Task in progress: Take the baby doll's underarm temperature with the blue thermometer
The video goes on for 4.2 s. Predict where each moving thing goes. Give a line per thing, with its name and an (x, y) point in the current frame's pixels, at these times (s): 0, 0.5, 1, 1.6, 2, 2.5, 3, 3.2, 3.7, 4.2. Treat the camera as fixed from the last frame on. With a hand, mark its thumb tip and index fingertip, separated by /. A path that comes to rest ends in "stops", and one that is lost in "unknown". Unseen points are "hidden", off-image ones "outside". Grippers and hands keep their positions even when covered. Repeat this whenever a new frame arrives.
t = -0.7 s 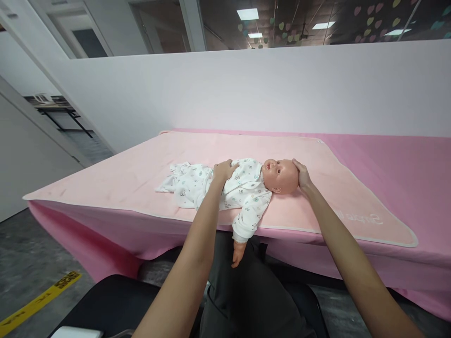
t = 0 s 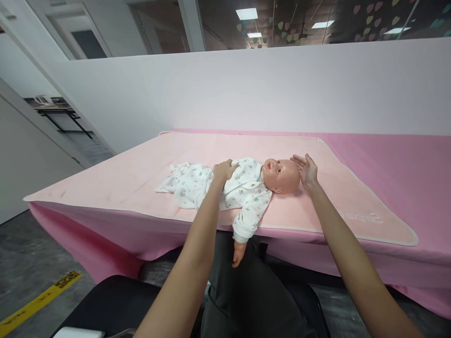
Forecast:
right hand: (307, 152)/(294, 156) (312, 153)/(299, 156) (297, 155)/(289, 162) (297, 156)/(290, 161) (293, 159)/(288, 164) (292, 159)/(289, 165) unknown

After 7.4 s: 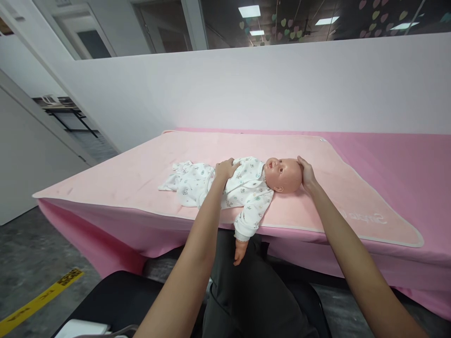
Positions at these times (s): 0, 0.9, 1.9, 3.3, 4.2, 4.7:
right hand: (298, 155)/(291, 162) (303, 154)/(294, 160) (297, 156)/(290, 164) (312, 153)/(300, 157) (304, 154)/(293, 159) unknown

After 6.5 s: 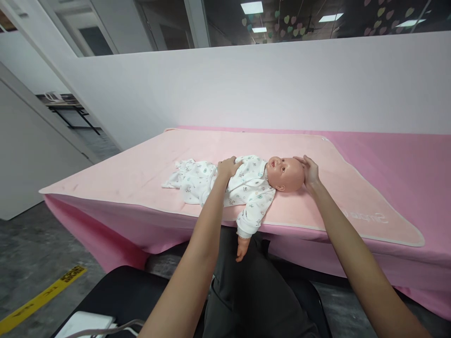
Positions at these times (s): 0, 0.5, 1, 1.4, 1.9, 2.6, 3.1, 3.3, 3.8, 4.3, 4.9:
right hand: (304, 155)/(295, 159) (310, 152)/(298, 158) (302, 154)/(294, 162) (309, 151)/(297, 158) (315, 150)/(300, 156) (301, 154)/(293, 162) (305, 153)/(295, 159) (302, 154)/(293, 161) (298, 155)/(286, 163) (308, 152)/(296, 158) (309, 152)/(297, 157)

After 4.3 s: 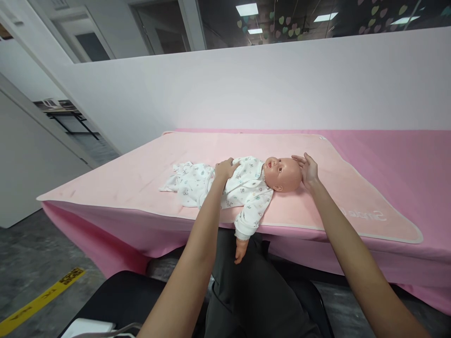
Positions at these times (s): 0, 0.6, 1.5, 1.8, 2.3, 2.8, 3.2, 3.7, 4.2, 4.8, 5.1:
right hand: (304, 151)/(293, 158) (305, 152)/(294, 157) (305, 151)/(294, 157) (306, 151)/(294, 157) (304, 151)/(293, 157) (304, 152)/(294, 158) (304, 152)/(294, 157) (304, 152)/(293, 158) (303, 152)/(294, 159) (296, 155)/(290, 162) (304, 152)/(294, 158)

